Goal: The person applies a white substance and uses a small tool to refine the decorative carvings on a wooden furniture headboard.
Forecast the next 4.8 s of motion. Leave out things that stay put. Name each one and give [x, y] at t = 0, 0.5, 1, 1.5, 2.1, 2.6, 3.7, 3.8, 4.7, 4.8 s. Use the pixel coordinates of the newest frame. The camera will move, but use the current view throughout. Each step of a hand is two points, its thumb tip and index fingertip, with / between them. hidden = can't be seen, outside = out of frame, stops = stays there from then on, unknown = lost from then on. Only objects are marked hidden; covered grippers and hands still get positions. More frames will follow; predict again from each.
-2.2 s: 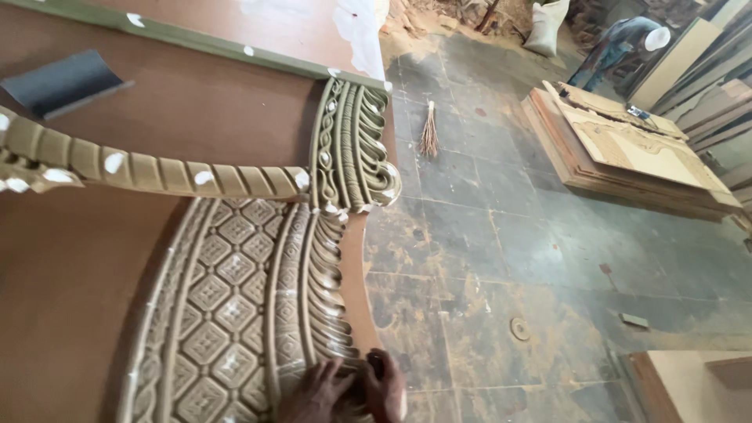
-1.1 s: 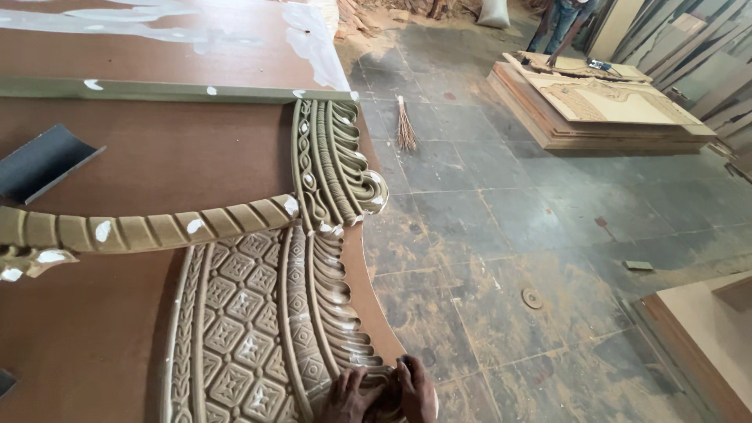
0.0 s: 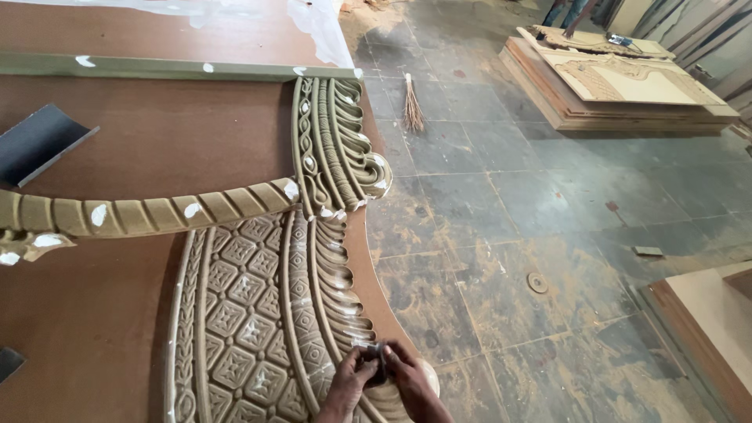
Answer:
small folded dark sandpaper piece: [374, 360] [374, 368] [368, 364] [359, 350] [360, 364] hidden hidden hidden hidden hidden
left hand: [377, 361]/[379, 350] [377, 376]/[375, 368] [375, 370]/[368, 362] [367, 349]/[360, 347] [376, 363]/[367, 357] [373, 365]/[365, 359] stops
right hand: [388, 350]/[378, 346] [388, 365]/[391, 343] [387, 361]/[385, 352] [388, 357]/[390, 347] [389, 351]/[391, 342] [381, 346]/[390, 324] [468, 297]/[475, 292] [498, 275]/[501, 275] [379, 329]/[387, 310] [380, 329]/[388, 310]

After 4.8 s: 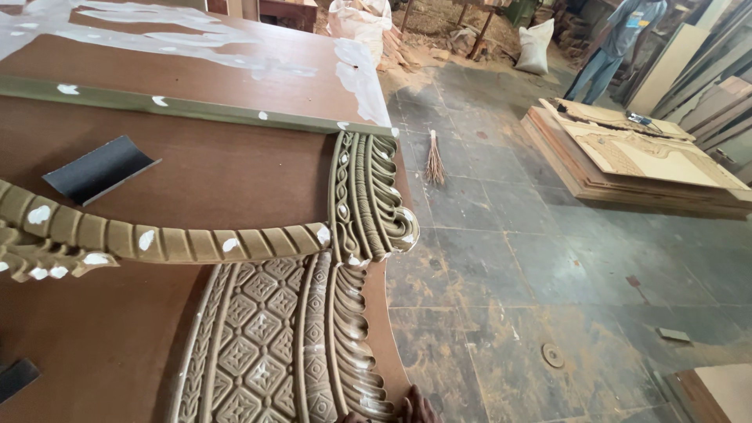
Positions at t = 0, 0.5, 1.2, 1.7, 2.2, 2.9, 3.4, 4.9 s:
left hand: outside outside/[375, 412] [377, 385]/[382, 371] [392, 372]/[402, 362] [380, 416]/[383, 408] outside outside outside
right hand: [390, 390]/[400, 370] [390, 398]/[399, 378] [425, 378]/[440, 357] [432, 356]/[447, 336] [419, 393]/[428, 381] [417, 403]/[422, 395] [417, 406]/[422, 398] outside

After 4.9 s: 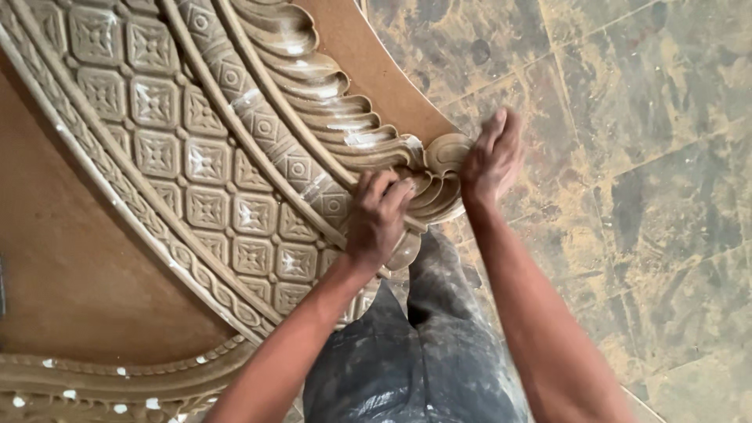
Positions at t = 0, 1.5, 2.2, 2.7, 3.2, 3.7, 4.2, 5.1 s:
small folded dark sandpaper piece: hidden [390, 202] hidden hidden hidden hidden hidden [408, 223]
left hand: [410, 191]/[409, 182] [411, 208]/[410, 201] [423, 202]/[429, 190] [431, 191]/[433, 182] [430, 202]/[430, 194] [438, 208]/[441, 196] [443, 192]/[445, 177] [427, 214]/[423, 206]
right hand: [502, 113]/[492, 115] [484, 127]/[486, 130] [486, 124]/[485, 126] [485, 126]/[484, 127] [500, 124]/[490, 126] [506, 122]/[488, 119] [492, 119]/[475, 121] [491, 137]/[482, 128]

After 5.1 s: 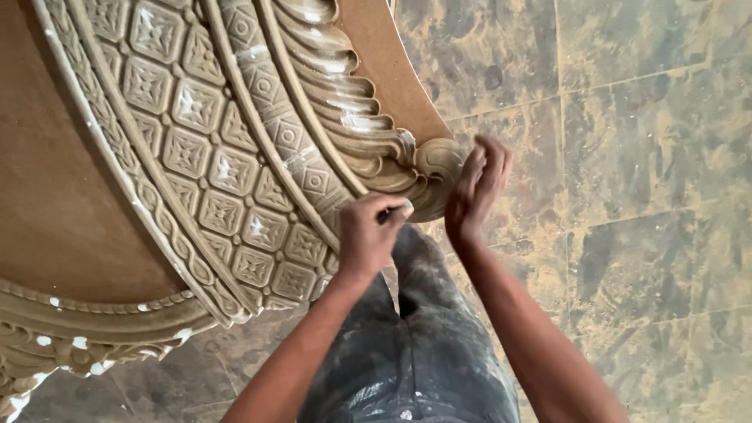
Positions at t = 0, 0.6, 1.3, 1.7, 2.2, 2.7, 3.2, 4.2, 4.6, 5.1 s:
small folded dark sandpaper piece: [385, 215] [460, 190] [432, 180] [439, 182] [434, 175] [446, 190] [432, 161] [421, 173] [425, 177] [428, 163]
left hand: [406, 210]/[403, 202] [361, 180]/[383, 167] [375, 187]/[390, 178] [375, 193]/[388, 183] [375, 193]/[387, 183] [375, 190]/[384, 183] [371, 194]/[377, 181] [385, 215]/[379, 173] [368, 184]/[378, 173] [373, 191]/[379, 177]
right hand: [484, 149]/[478, 139] [456, 190]/[459, 174] [433, 178]/[433, 174] [439, 182]/[436, 178] [431, 177]/[433, 171] [444, 184]/[450, 182] [415, 154]/[418, 150] [420, 154]/[426, 150] [418, 165]/[423, 159] [420, 156]/[425, 150]

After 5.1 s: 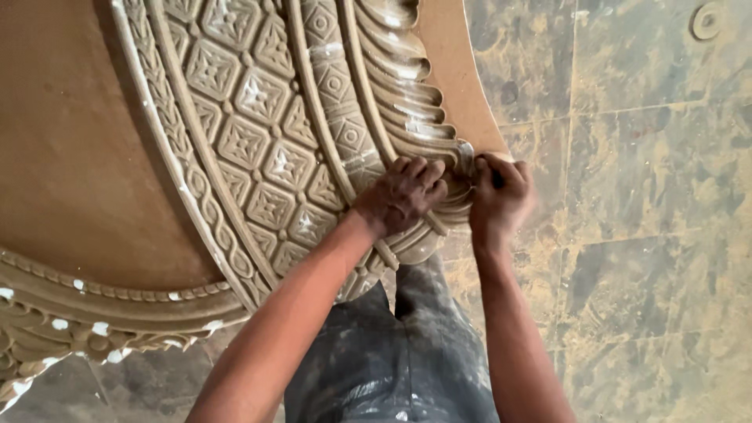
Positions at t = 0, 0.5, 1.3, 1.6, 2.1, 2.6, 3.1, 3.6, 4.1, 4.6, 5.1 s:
small folded dark sandpaper piece: [490, 173] [484, 197] [495, 179] [489, 179] [486, 172] [480, 174] [482, 161] [497, 155] [508, 159] [532, 205] [518, 215]
right hand: [482, 165]/[488, 160] [478, 180]/[486, 172] [489, 174]/[492, 167] [485, 175]/[491, 170] [480, 168]/[483, 164] [486, 171]/[479, 166] [484, 166]/[480, 160] [497, 154]/[498, 153] [509, 157]/[510, 153] [520, 193]/[523, 191] [514, 202]/[518, 202]

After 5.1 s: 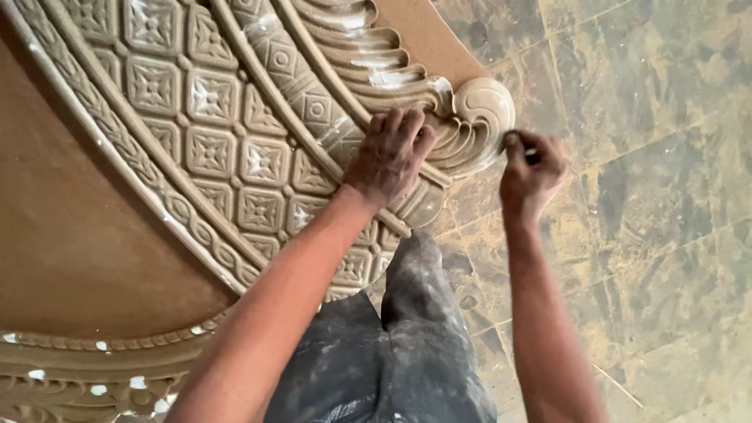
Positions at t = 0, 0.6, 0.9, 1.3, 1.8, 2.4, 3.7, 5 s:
small folded dark sandpaper piece: [521, 146] [521, 104] [528, 126] [529, 116] [529, 131] [517, 165] [465, 180] [472, 166]
right hand: [512, 134]/[516, 132] [505, 100]/[508, 97] [515, 116]/[517, 116] [514, 110]/[518, 109] [515, 119]/[517, 122] [504, 158]/[503, 159] [456, 171]/[459, 171] [458, 165]/[456, 163]

